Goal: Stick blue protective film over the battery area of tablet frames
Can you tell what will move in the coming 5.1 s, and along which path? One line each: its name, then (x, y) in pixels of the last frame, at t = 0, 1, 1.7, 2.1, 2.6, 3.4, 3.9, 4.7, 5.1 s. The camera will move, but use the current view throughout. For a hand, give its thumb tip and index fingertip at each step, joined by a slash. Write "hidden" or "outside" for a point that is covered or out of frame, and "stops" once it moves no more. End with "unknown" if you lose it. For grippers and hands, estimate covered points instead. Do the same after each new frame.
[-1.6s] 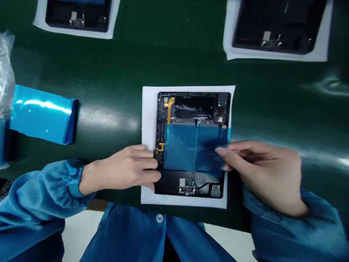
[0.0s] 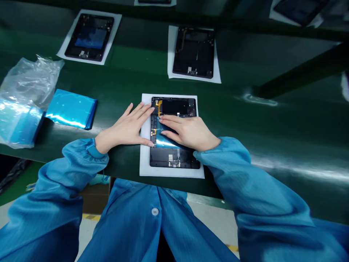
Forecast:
black tablet frame on white sheet: hidden hidden (172, 130) (173, 130) (174, 131) (176, 132) (180, 110) (199, 50) (196, 39)
black tablet frame on white sheet: (194, 52) (194, 52) (194, 52) (194, 52) (194, 52) (194, 52) (194, 52) (132, 44) (123, 43)
blue protective film: (170, 135) (171, 132) (172, 130) (175, 132) (176, 131) (176, 131) (181, 112) (199, 48) (195, 40)
right hand: (162, 135)/(160, 123) (163, 162)/(163, 150) (168, 155)/(167, 145) (185, 134)/(185, 125) (185, 139)/(185, 129) (196, 140)/(193, 135) (199, 129)/(194, 132) (212, 61)/(211, 60) (155, 78)/(153, 85)

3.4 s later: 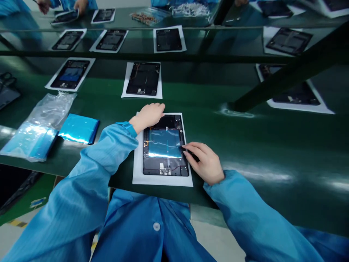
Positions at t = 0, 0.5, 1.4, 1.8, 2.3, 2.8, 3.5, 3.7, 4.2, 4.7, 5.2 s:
black tablet frame on white sheet: (165, 144) (165, 126) (181, 79) (169, 78) stops
black tablet frame on white sheet: (144, 79) (144, 79) (130, 78) (122, 79) (145, 134) (162, 140) stops
blue protective film: (165, 143) (164, 128) (181, 79) (169, 78) stops
blue protective film: hidden hidden hidden hidden (76, 127) (79, 126) (124, 149) (120, 151) (89, 107) (105, 129) (121, 158)
pale translucent film backing: hidden hidden hidden hidden hidden hidden hidden hidden (112, 168) (91, 193) hidden
left hand: (163, 114)/(161, 112) (160, 94)/(160, 98) (114, 84)/(113, 82) (103, 82)/(101, 83) (107, 135)/(101, 132) (92, 131)/(87, 134) (115, 157)/(113, 161) (126, 162)/(122, 167) (80, 114)/(69, 120) (96, 135)/(89, 140) (135, 179)/(135, 180)
right hand: (185, 151)/(182, 147) (185, 141)/(183, 144) (194, 86)/(193, 85) (146, 102)/(145, 107) (161, 141)/(159, 142) (183, 153)/(185, 145) (115, 173)/(120, 150) (120, 173)/(122, 155) (124, 182)/(122, 183) (81, 202)/(87, 200) (133, 174)/(125, 161)

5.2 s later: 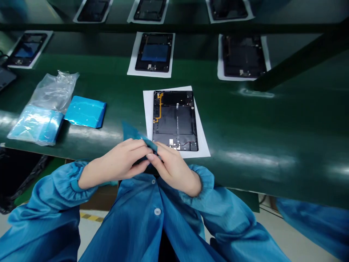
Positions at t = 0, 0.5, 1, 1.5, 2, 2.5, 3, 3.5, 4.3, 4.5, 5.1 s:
blue protective film: (137, 138) (165, 137) (179, 117) (178, 118) (177, 117) (178, 119) (178, 120) (178, 120) (176, 120) (175, 119) (176, 112)
left hand: (149, 160)/(148, 161) (149, 132)/(147, 134) (155, 143)/(154, 141) (155, 147)/(154, 144) (156, 144)/(154, 143) (156, 144)/(153, 142) (157, 144)/(154, 142) (156, 144)/(154, 142) (156, 144)/(153, 143) (156, 145)/(153, 142) (157, 124)/(160, 121)
right hand: (148, 155)/(138, 143) (166, 142)/(167, 139) (188, 117)/(196, 119) (188, 121)/(193, 124) (186, 119)/(193, 123) (186, 121)/(194, 123) (187, 122)/(194, 124) (188, 123)/(194, 124) (187, 124)/(192, 124) (186, 124)/(191, 124) (196, 112)/(199, 116)

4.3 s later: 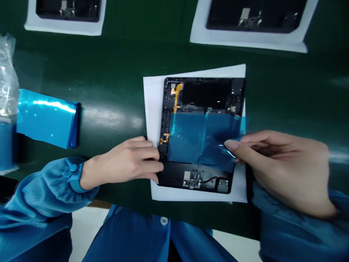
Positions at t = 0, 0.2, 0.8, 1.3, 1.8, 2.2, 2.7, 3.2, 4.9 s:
black tablet frame on white sheet: (200, 135) (200, 135) (211, 140) (204, 138) (206, 144) (202, 145) (201, 145) (200, 145) outside
black tablet frame on white sheet: (254, 13) (254, 13) (254, 13) (254, 13) (254, 13) (254, 13) (254, 13) (254, 13) outside
blue protective film: (204, 140) (205, 140) (220, 148) (231, 158) (211, 157) (206, 162) (210, 167) (212, 167) outside
left hand: (163, 180)/(158, 169) (163, 180)/(158, 169) (167, 146)/(171, 138) (205, 133)/(222, 128) (170, 154)/(169, 93) (171, 150)/(168, 92) (170, 147)/(169, 91) (168, 145)/(167, 90) outside
right hand: (222, 142)/(230, 143) (220, 142)/(229, 143) (253, 128)/(254, 133) (256, 127)/(245, 139) (177, 139)/(171, 118) (187, 142)/(190, 119) (204, 161)/(204, 144) (199, 168)/(207, 139) outside/(304, 24)

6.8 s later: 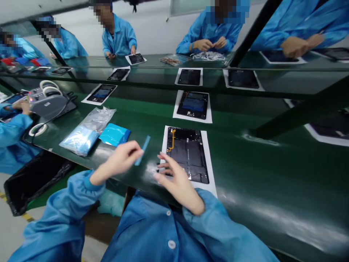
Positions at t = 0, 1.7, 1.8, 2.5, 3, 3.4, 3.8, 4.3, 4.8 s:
blue protective film: (143, 151) (133, 147) (143, 153) (176, 174) (177, 166) (196, 145) (190, 151) (186, 151) (192, 153)
left hand: (140, 150)/(135, 154) (138, 160)/(139, 164) (143, 168)/(146, 171) (172, 178)/(177, 177) (173, 161)/(170, 163) (165, 144)/(166, 138) (166, 169)/(166, 164) (172, 155)/(166, 157) (169, 157)/(167, 159)

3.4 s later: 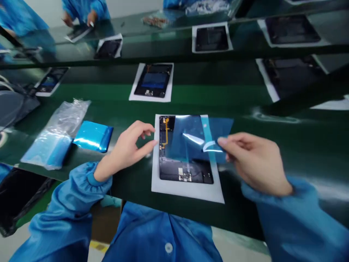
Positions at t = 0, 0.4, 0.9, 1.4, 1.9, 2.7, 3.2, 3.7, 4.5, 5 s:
blue protective film: (199, 138) (190, 146) (187, 149) (194, 148) (195, 151) (193, 151) (194, 151) (193, 151) (191, 150) (189, 149)
left hand: (156, 144)/(157, 134) (162, 171)/(162, 163) (167, 154)/(160, 158) (164, 156)/(162, 158) (163, 160)/(163, 162) stops
right hand: (213, 142)/(219, 148) (202, 146)/(209, 149) (200, 153)/(205, 155) (205, 148)/(211, 149) (205, 152)/(210, 151) (203, 151)/(208, 150) (204, 151)/(209, 151) (204, 151)/(208, 151) (201, 148)/(207, 151) (199, 149)/(206, 151)

